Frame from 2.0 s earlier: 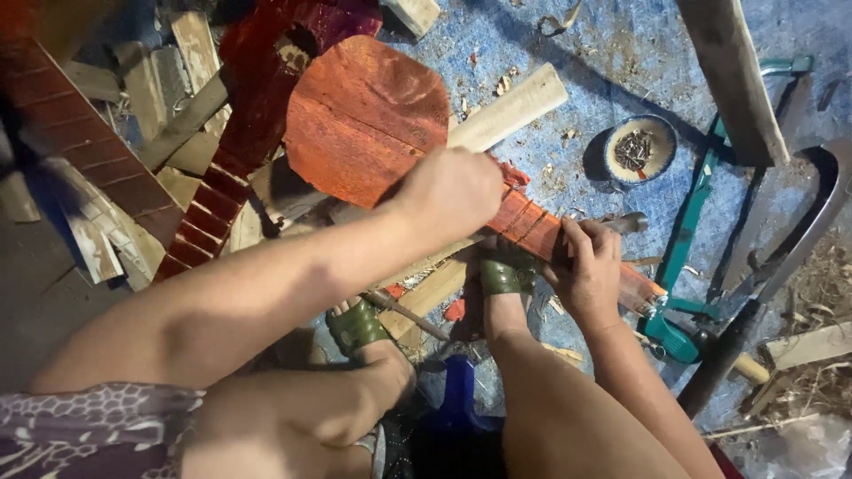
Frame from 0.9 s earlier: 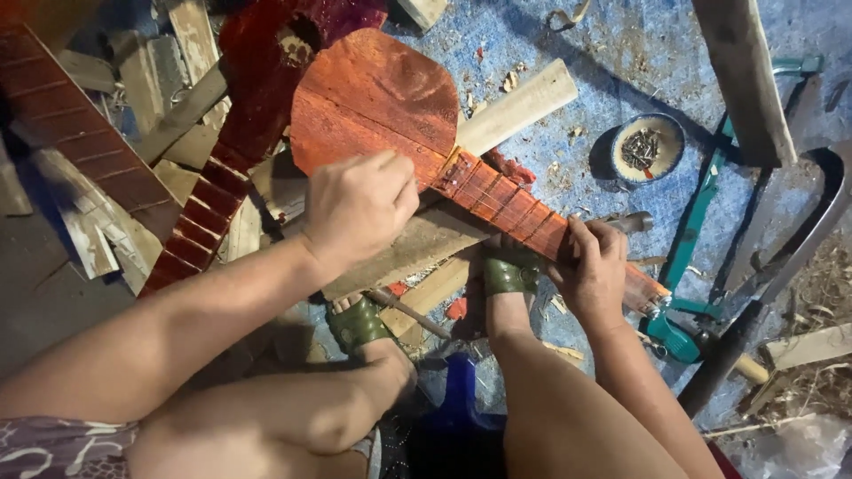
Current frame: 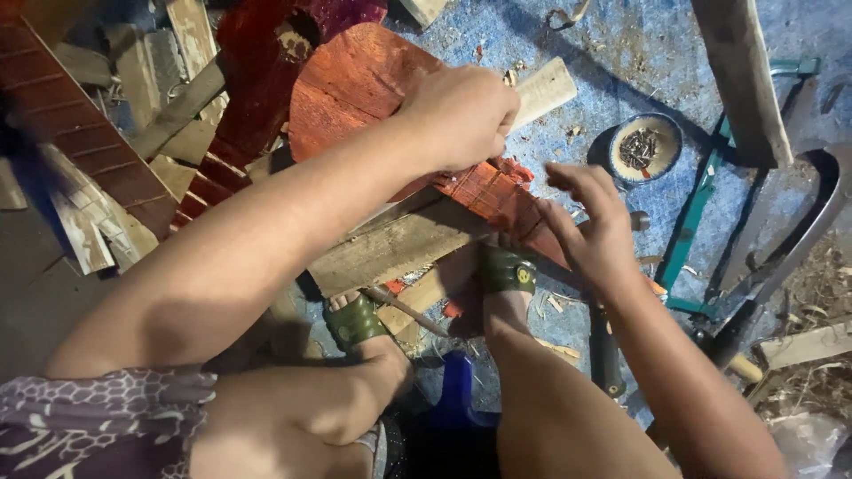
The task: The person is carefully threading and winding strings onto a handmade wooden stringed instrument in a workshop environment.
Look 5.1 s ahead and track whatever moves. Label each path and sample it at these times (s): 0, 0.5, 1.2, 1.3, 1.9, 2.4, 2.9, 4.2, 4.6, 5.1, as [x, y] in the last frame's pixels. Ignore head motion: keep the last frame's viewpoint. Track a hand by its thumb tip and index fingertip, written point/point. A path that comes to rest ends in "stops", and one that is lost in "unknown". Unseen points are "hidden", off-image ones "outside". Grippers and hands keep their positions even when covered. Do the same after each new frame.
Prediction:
thin instrument string: [495, 162] [499, 145] [501, 157] [503, 157] [500, 156] [502, 153] [504, 150] [416, 225] [397, 228] [421, 200]
left hand: [497, 140]/[491, 142] [501, 115]/[503, 129] [472, 135]/[483, 130] [479, 143]/[493, 123] [482, 150]/[496, 138] [477, 147]/[486, 143] [467, 143]/[485, 148] [379, 238]/[387, 228] [381, 225]/[389, 223] [378, 219]/[389, 226]
right hand: [539, 205]/[547, 169] [483, 150]/[479, 143] [510, 155]/[515, 162] [512, 154]/[518, 161] [509, 167]/[508, 159] [489, 162]/[485, 144] [540, 137]/[530, 154] [459, 214]/[459, 204] [431, 202]/[433, 208] [449, 165]/[457, 158]

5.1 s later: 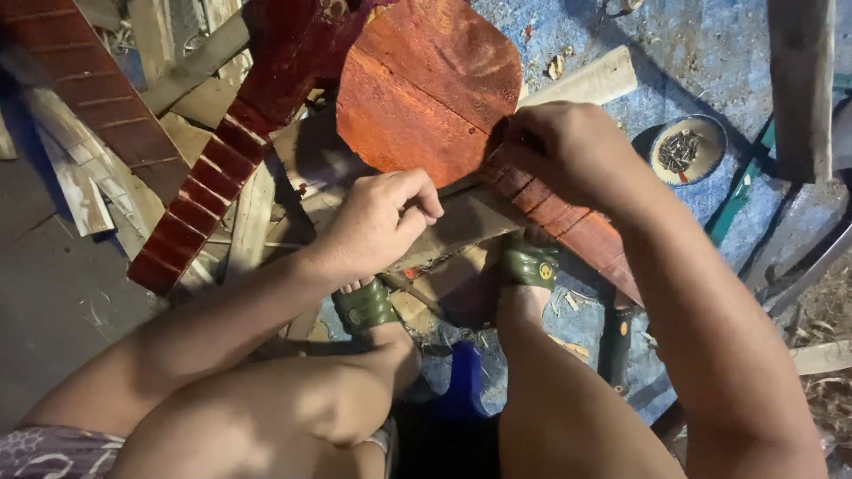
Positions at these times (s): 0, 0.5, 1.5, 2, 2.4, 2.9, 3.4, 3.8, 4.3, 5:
orange wooden stringed instrument: [490, 157] [492, 151] [512, 149] [509, 155] stops
thin instrument string: [466, 189] [503, 164] [525, 147] [530, 153] [540, 153] [561, 161] hidden hidden hidden [544, 165]
left hand: [417, 206]/[431, 215] [479, 202]/[483, 202] [516, 150]/[499, 142] [508, 144]/[518, 133] [526, 150]/[525, 134] [553, 135]/[552, 141] [543, 146]/[542, 155] [554, 145]/[545, 150] [528, 139]/[537, 146] [522, 159]/[533, 146]
right hand: [501, 153]/[508, 146] [511, 141]/[527, 142] [545, 155]/[550, 146] [541, 159]/[545, 161] [551, 155]/[551, 163] [562, 158]/[566, 161] [564, 165]/[565, 164] [570, 172]/[568, 168] [545, 175]/[547, 160] [554, 178]/[550, 170]

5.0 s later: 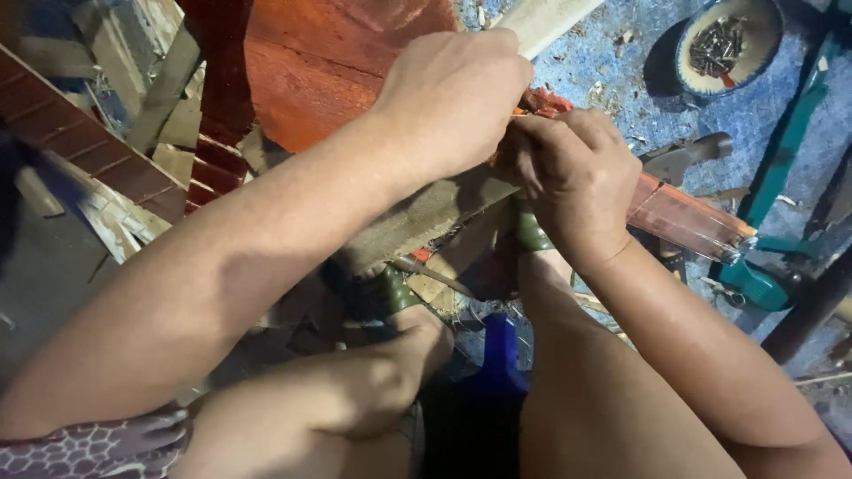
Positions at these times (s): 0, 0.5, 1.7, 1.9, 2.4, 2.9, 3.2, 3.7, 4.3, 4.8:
orange wooden stringed instrument: [473, 117] [471, 117] [461, 106] [458, 110] [459, 107] [460, 104] stops
thin instrument string: [516, 114] [525, 119] [519, 149] hidden hidden hidden hidden hidden hidden hidden
left hand: [490, 113]/[501, 94] [495, 115]/[503, 106] [517, 114]/[500, 103] [503, 114]/[499, 111] [510, 114]/[497, 114] [504, 124]/[513, 125] [504, 126]/[508, 124] [495, 99]/[498, 109] [504, 102]/[502, 99] [495, 104]/[497, 103]
right hand: [531, 128]/[522, 120] [535, 131]/[538, 130] [522, 157]/[532, 156] [529, 158]/[524, 149] [527, 146]/[512, 139] [522, 147]/[508, 131] [529, 138]/[516, 167] [515, 152]/[506, 140] [524, 120]/[526, 108] [501, 125]/[526, 116]

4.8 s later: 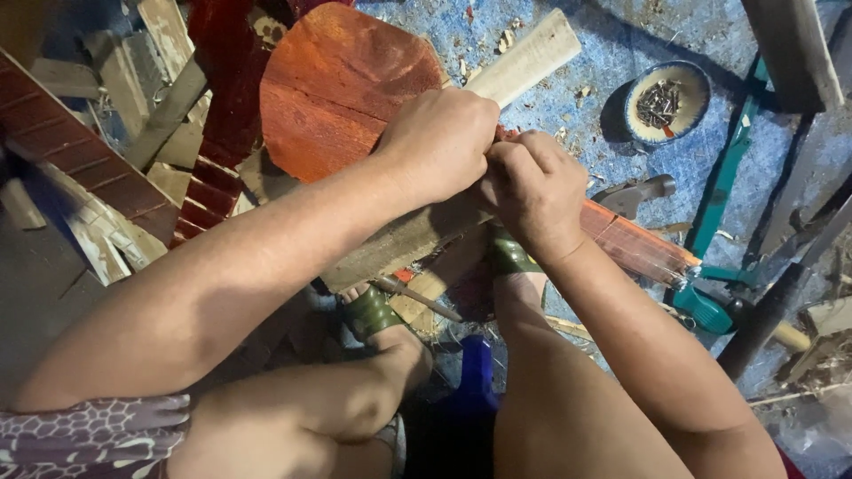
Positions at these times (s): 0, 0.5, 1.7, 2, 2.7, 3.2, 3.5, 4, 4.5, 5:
thin instrument string: hidden hidden [466, 141] [470, 144] [488, 179] [465, 189] hidden hidden hidden hidden
left hand: [472, 143]/[474, 142] [472, 153]/[466, 153] [445, 55]/[458, 72] [445, 59]/[459, 72] [432, 103]/[413, 106] [405, 185]/[391, 188] [426, 228]/[419, 236] [442, 164]/[436, 159] [468, 135]/[462, 139] [454, 137]/[447, 140]
right hand: [476, 161]/[497, 154] [468, 165]/[493, 158] [496, 149]/[496, 153] [483, 162]/[487, 154] [642, 155]/[637, 139] [513, 195]/[504, 171] [463, 215]/[448, 203] [496, 188]/[488, 186] [500, 168]/[488, 166] [483, 169]/[480, 171]

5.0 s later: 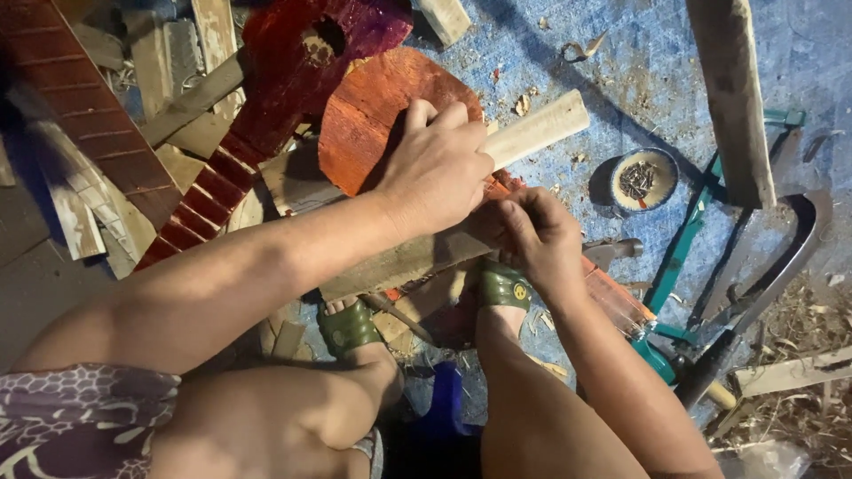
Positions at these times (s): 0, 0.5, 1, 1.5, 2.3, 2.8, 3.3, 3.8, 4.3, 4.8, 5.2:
orange wooden stringed instrument: [466, 180] [463, 182] [452, 164] [440, 144] [438, 136] [458, 178] [468, 187] stops
thin instrument string: hidden hidden hidden hidden hidden hidden [524, 219] [517, 223] [493, 216] [488, 200] [489, 201]
left hand: [482, 177]/[475, 177] [495, 180]/[478, 171] [499, 169]/[491, 168] [495, 187]/[495, 188] [491, 164]/[494, 169] [496, 152]/[488, 166] [486, 162]/[483, 166] [488, 188]/[479, 172] [478, 190]/[478, 177] [480, 186]/[478, 175] [485, 179]/[477, 176]
right hand: [504, 208]/[499, 209] [488, 222]/[500, 205] [508, 218]/[509, 201] [520, 218]/[516, 204] [506, 223]/[497, 213] [484, 223]/[482, 213] [483, 235]/[481, 225] [474, 247]/[471, 228] [479, 249]/[483, 222] [502, 238]/[485, 201] [511, 238]/[495, 208]

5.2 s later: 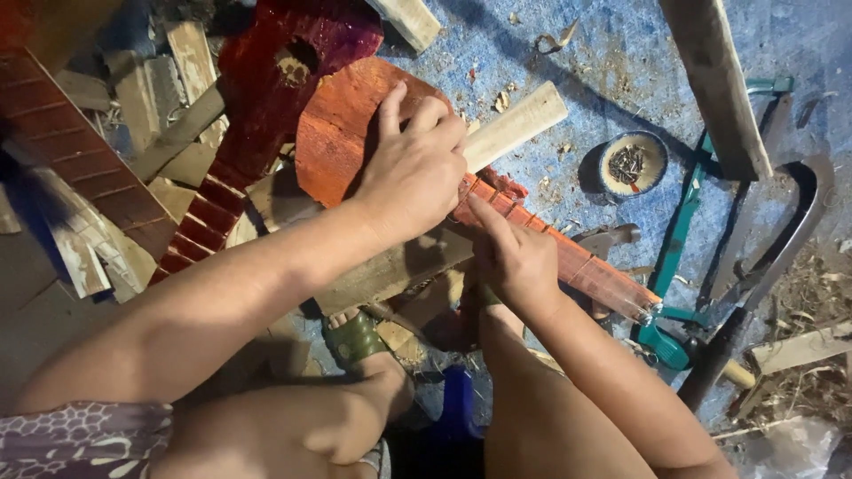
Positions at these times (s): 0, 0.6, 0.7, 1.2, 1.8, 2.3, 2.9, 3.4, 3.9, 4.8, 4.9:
thin instrument string: [469, 197] [464, 192] [463, 194] [450, 222] [447, 220] [459, 220] [458, 225] [458, 225] [460, 225] [477, 224] [479, 217]
left hand: [462, 175]/[453, 173] [454, 183]/[450, 174] [454, 178]/[451, 171] [450, 176]/[448, 171] [435, 197]/[438, 195] [450, 212]/[438, 188] [449, 210]/[437, 193] [451, 210]/[441, 193] [451, 212]/[442, 197] [455, 199]/[437, 205] [453, 201]/[435, 206]
right hand: [497, 232]/[475, 203] [486, 218]/[463, 196] [471, 217]/[463, 192] [480, 252]/[469, 232] [452, 245]/[445, 237] [460, 262]/[470, 234] [465, 259]/[470, 259] [450, 260]/[469, 266] [449, 272]/[448, 263] [521, 247]/[515, 241] [521, 232]/[519, 225]

